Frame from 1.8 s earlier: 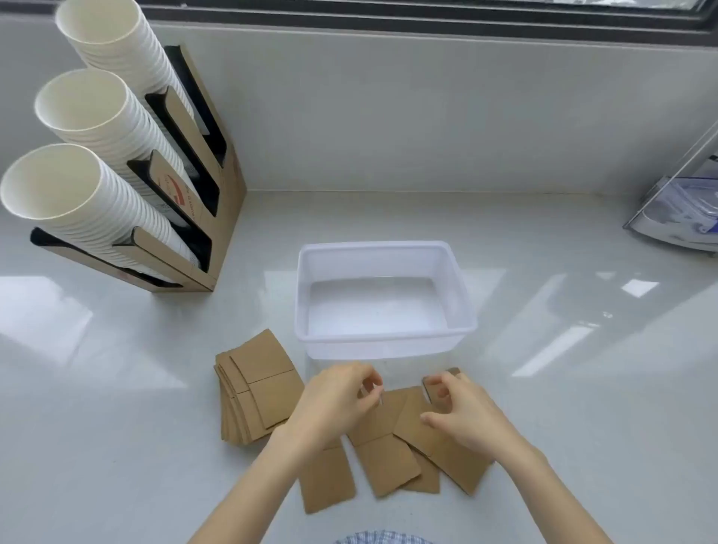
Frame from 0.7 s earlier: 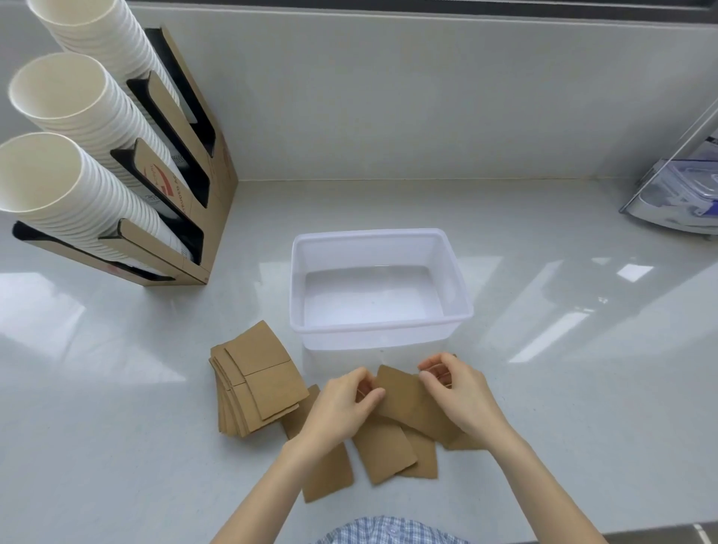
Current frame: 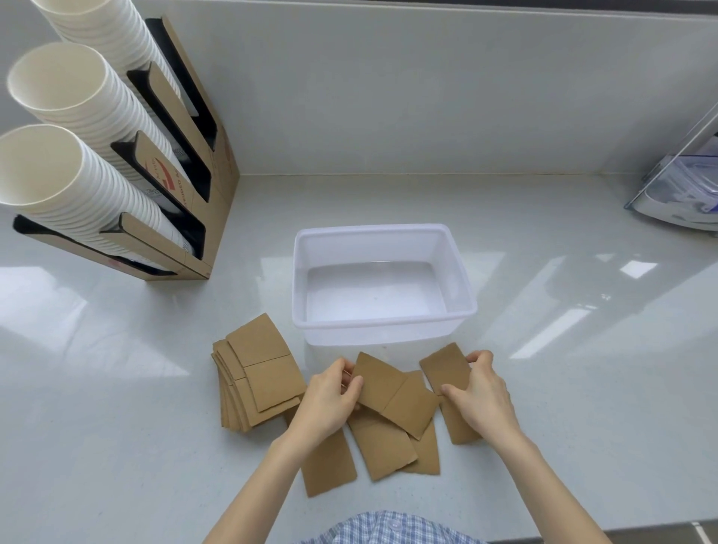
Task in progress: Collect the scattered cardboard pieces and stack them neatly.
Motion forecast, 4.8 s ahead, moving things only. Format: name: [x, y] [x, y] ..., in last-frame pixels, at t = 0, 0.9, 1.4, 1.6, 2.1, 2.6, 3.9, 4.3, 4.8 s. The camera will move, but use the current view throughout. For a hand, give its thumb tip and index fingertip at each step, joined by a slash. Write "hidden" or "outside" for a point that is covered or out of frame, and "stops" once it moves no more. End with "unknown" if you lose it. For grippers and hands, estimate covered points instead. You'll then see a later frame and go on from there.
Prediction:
brown cardboard sleeve: [395, 395] [381, 404] hidden hidden hidden hidden hidden hidden hidden
brown cardboard sleeve: [453, 391] [389, 392] [368, 390] [347, 382] [315, 374] [314, 373] hidden hidden hidden
brown cardboard sleeve: [379, 437] [379, 437] [379, 437] [379, 437] [369, 433] [393, 407] [354, 375] [336, 372] [334, 370]
brown cardboard sleeve: [421, 440] [421, 440] [421, 440] [421, 440] [421, 440] [421, 440] [421, 440] [406, 429] [420, 418]
left hand: [361, 371]/[363, 378] [356, 376]/[361, 374] [353, 365]/[355, 355] [332, 354]/[335, 346] [301, 348]/[301, 340] [298, 349]/[298, 335] [330, 362]/[327, 342] [310, 358]/[303, 336] [310, 358]/[301, 336]
right hand: [443, 384]/[466, 361] [390, 368]/[384, 352] [408, 349]/[399, 345] [413, 363]/[404, 351] [360, 425]/[390, 382] [393, 391]/[389, 377] [378, 346]/[370, 337] [378, 405]/[414, 370] [398, 405]/[419, 362]

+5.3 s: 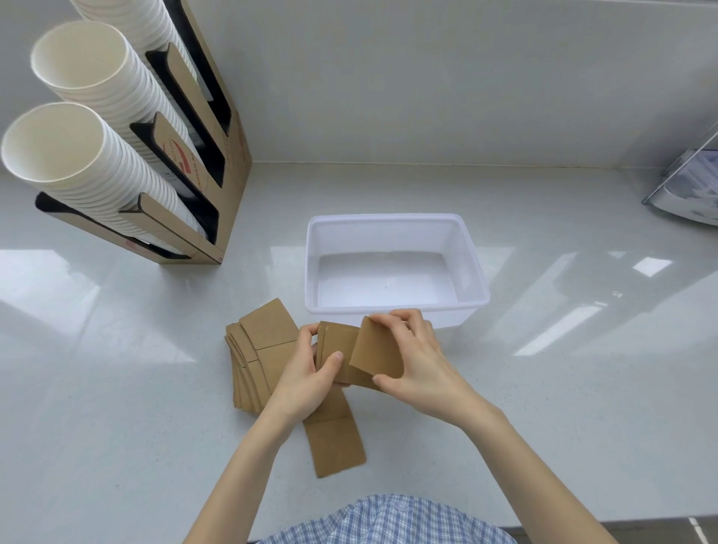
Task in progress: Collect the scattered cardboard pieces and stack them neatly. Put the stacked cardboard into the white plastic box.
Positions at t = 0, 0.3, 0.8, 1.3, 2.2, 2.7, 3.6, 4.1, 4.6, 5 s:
brown cardboard sleeve: [386, 352] [370, 353] [348, 351] [295, 347] [300, 349] [312, 354] hidden hidden hidden hidden
brown cardboard sleeve: [332, 425] [332, 425] [332, 425] [332, 425] [395, 390] [376, 353] [373, 358] [393, 374] [394, 371] [393, 367]
left hand: [339, 349]/[336, 329] [337, 339]/[343, 331] [326, 339]/[316, 317] [265, 337]/[256, 316] [270, 337]/[262, 316] [289, 339]/[287, 319] [351, 340]/[350, 328] [367, 378]/[364, 348] [366, 375]/[366, 363] [362, 364]/[364, 352]
right hand: [371, 371]/[365, 313] [360, 372]/[347, 313] [342, 368]/[342, 307] [328, 397]/[352, 358] [386, 398]/[409, 362] [369, 377]/[380, 322] [406, 352]/[405, 318] [427, 376]/[413, 343] [429, 373]/[417, 338] [420, 370]/[412, 344]

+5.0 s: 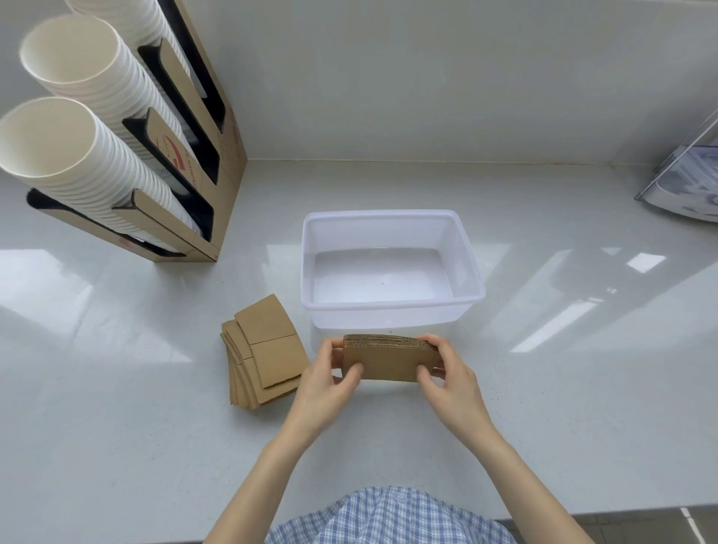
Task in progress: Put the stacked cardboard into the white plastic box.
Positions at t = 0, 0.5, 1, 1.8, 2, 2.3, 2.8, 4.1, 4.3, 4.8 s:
brown cardboard sleeve: [389, 361] [355, 346] [280, 331] hidden hidden hidden hidden hidden hidden hidden
stack of brown cardboard sleeves: [264, 351] [264, 351] [264, 351] [260, 353] [257, 352] [260, 352] [257, 356] [339, 346] [356, 351] [365, 359]
left hand: [359, 360]/[360, 347] [325, 328]/[332, 318] [249, 311]/[242, 295] [257, 341]/[224, 331] [257, 343]/[238, 332] [258, 348]/[252, 338] [261, 358]/[258, 333] [315, 376]/[296, 327] [329, 390]/[313, 335] [351, 393]/[303, 322]
right hand: [416, 365]/[409, 340] [377, 341]/[372, 333] [298, 322]/[299, 323] [281, 339]/[289, 332] [267, 348]/[276, 333] [263, 354]/[281, 332] [266, 363]/[282, 318] [362, 376]/[370, 325] [385, 382]/[384, 323] [376, 382]/[406, 316]

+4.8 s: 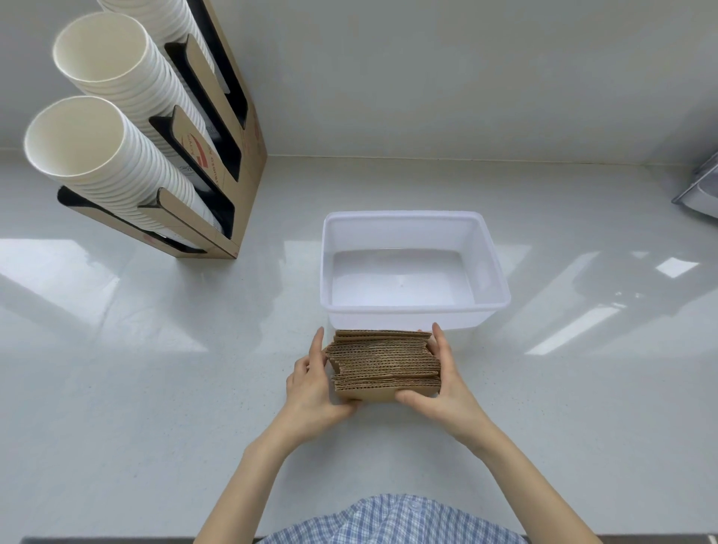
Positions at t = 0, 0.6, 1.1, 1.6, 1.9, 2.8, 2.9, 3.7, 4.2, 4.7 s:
stack of brown cardboard sleeves: [385, 365] [385, 365] [386, 367] [389, 366] [389, 367] [373, 364] [369, 365] [380, 373] [393, 307] [390, 245]
left hand: [369, 398]/[322, 324] [380, 397]/[329, 317] [377, 397]/[346, 330] [379, 394]/[356, 335] [376, 395]/[360, 340] [354, 369]/[346, 333] [351, 369]/[344, 333] [364, 351]/[369, 319] [351, 277]/[355, 262] [314, 251]/[311, 234]
right hand: [395, 388]/[427, 321] [406, 360]/[423, 321] [394, 399]/[427, 329] [407, 392]/[427, 326] [407, 392]/[425, 331] [394, 376]/[402, 329] [399, 364]/[396, 329] [374, 370]/[363, 343] [393, 301]/[379, 293] [387, 233]/[385, 250]

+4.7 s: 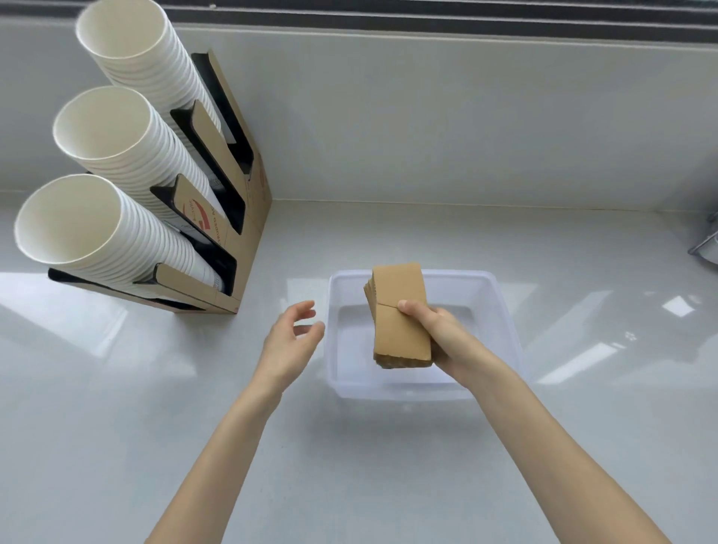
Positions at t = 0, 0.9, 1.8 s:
stack of brown cardboard sleeves: [398, 315] [361, 337] [352, 337]
right hand: [396, 302]/[392, 314] [359, 312]/[372, 325] [365, 330]/[373, 321]

